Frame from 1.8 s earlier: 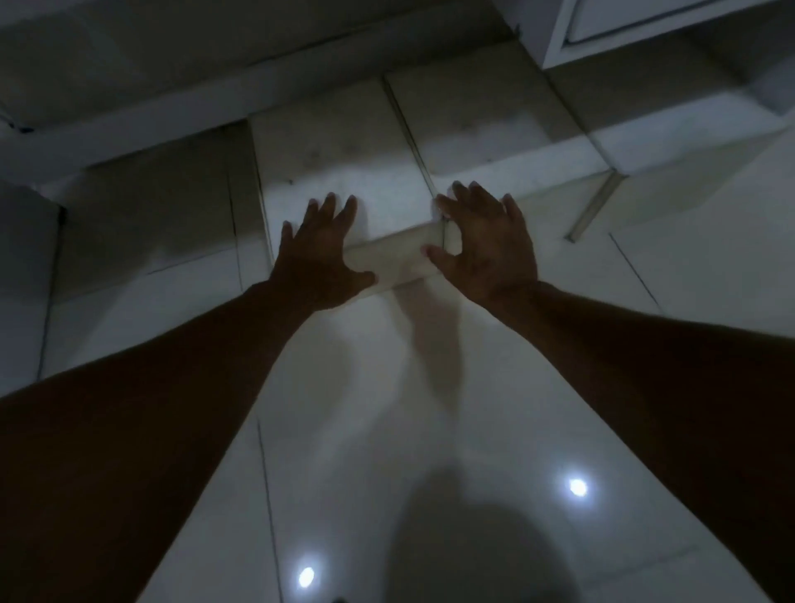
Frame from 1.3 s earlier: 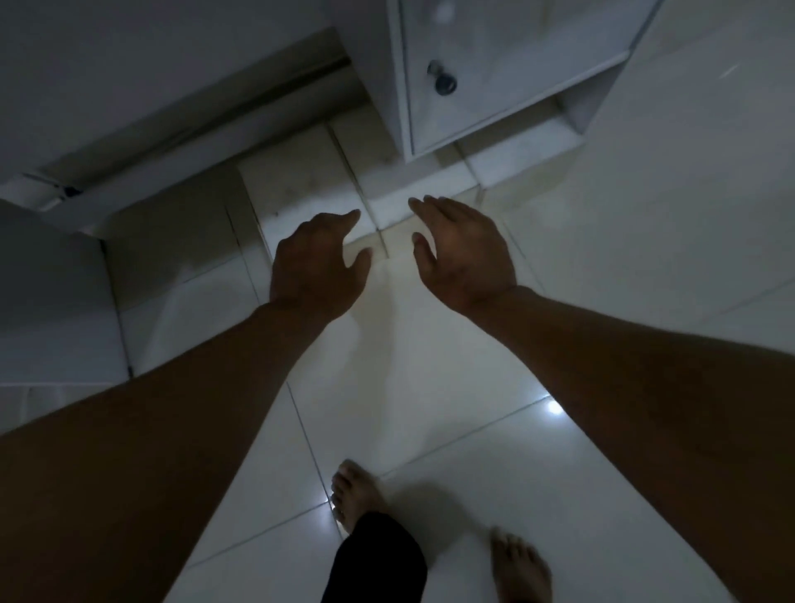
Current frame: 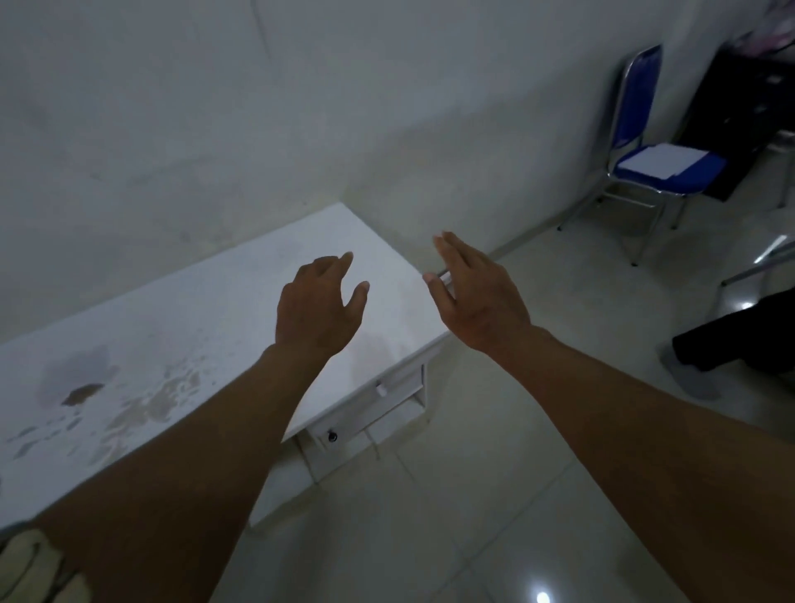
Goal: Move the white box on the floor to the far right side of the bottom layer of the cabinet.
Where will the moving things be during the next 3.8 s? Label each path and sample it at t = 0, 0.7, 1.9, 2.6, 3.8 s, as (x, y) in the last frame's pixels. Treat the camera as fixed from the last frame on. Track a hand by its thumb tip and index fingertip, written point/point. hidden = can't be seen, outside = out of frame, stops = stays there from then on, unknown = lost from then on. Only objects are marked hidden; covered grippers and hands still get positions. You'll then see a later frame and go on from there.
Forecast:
white cardboard box: hidden (422, 319) (422, 319) (422, 319) (441, 307)
left hand: (362, 285)/(345, 255) (446, 190)/(428, 180) (429, 267)/(414, 271) (404, 323)/(388, 325) (426, 303)/(401, 306)
right hand: (433, 274)/(441, 236) (494, 188)/(493, 167) (452, 254)/(450, 244) (427, 309)/(432, 295) (447, 295)/(454, 282)

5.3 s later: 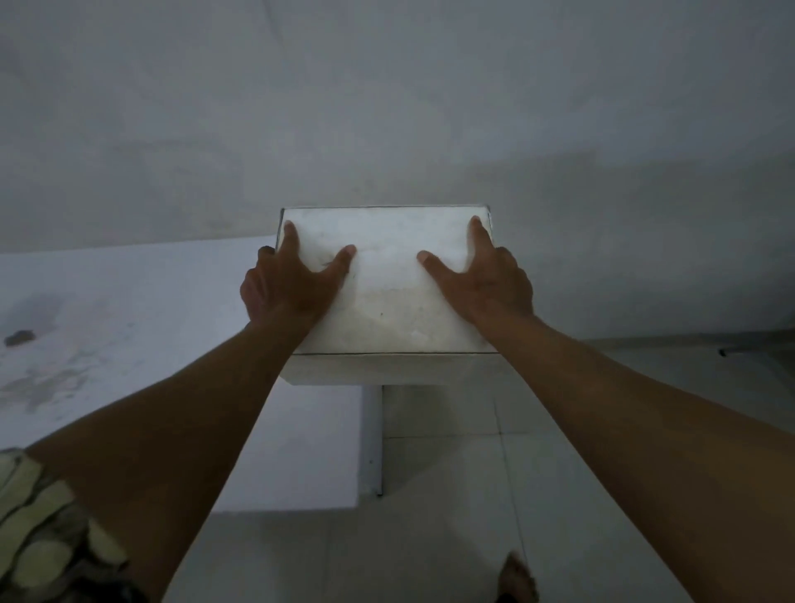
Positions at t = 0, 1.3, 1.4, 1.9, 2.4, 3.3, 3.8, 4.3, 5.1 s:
white cardboard box: (388, 283) outside outside outside outside (12, 586) (88, 569) (89, 567) (90, 554)
left hand: (348, 245)/(286, 222) outside outside outside outside outside (73, 555)/(60, 530) (73, 591)/(85, 544) (58, 579)/(73, 532)
right hand: (425, 250)/(479, 217) outside/(4, 379) outside outside outside (38, 568)/(89, 540) (107, 555)/(146, 533) (111, 545)/(137, 523) (109, 546)/(138, 524)

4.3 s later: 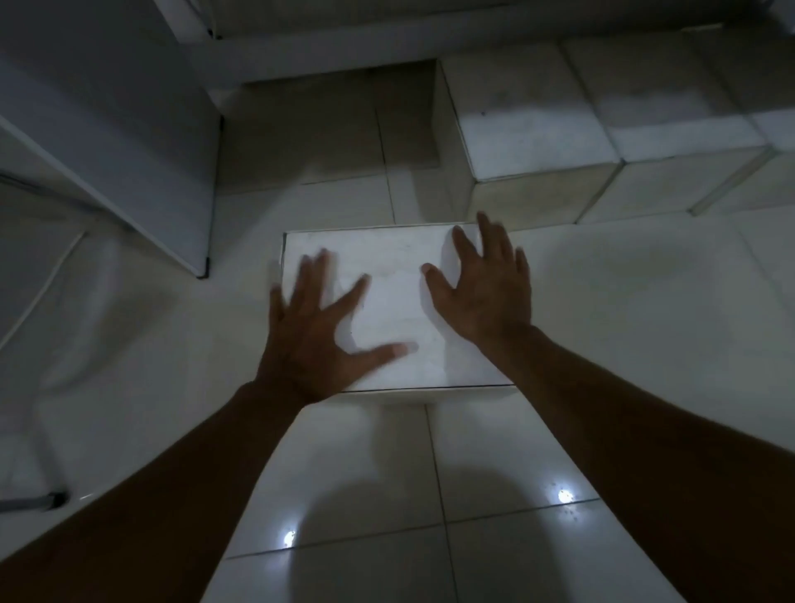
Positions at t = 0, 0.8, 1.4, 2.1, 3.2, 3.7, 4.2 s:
white cardboard box: (397, 310) (385, 287) (389, 273) (396, 251) (399, 144) (397, 130) (393, 126)
left hand: (401, 347)/(360, 270) (338, 336)/(316, 255) (350, 279)/(314, 262) (396, 367)/(387, 266) (416, 221)/(389, 155) (410, 206)/(384, 138) (409, 196)/(383, 131)
right hand: (429, 264)/(460, 224) (424, 266)/(458, 230) (430, 281)/(470, 246) (442, 345)/(465, 276) (439, 223)/(479, 144) (440, 204)/(469, 140) (437, 197)/(466, 140)

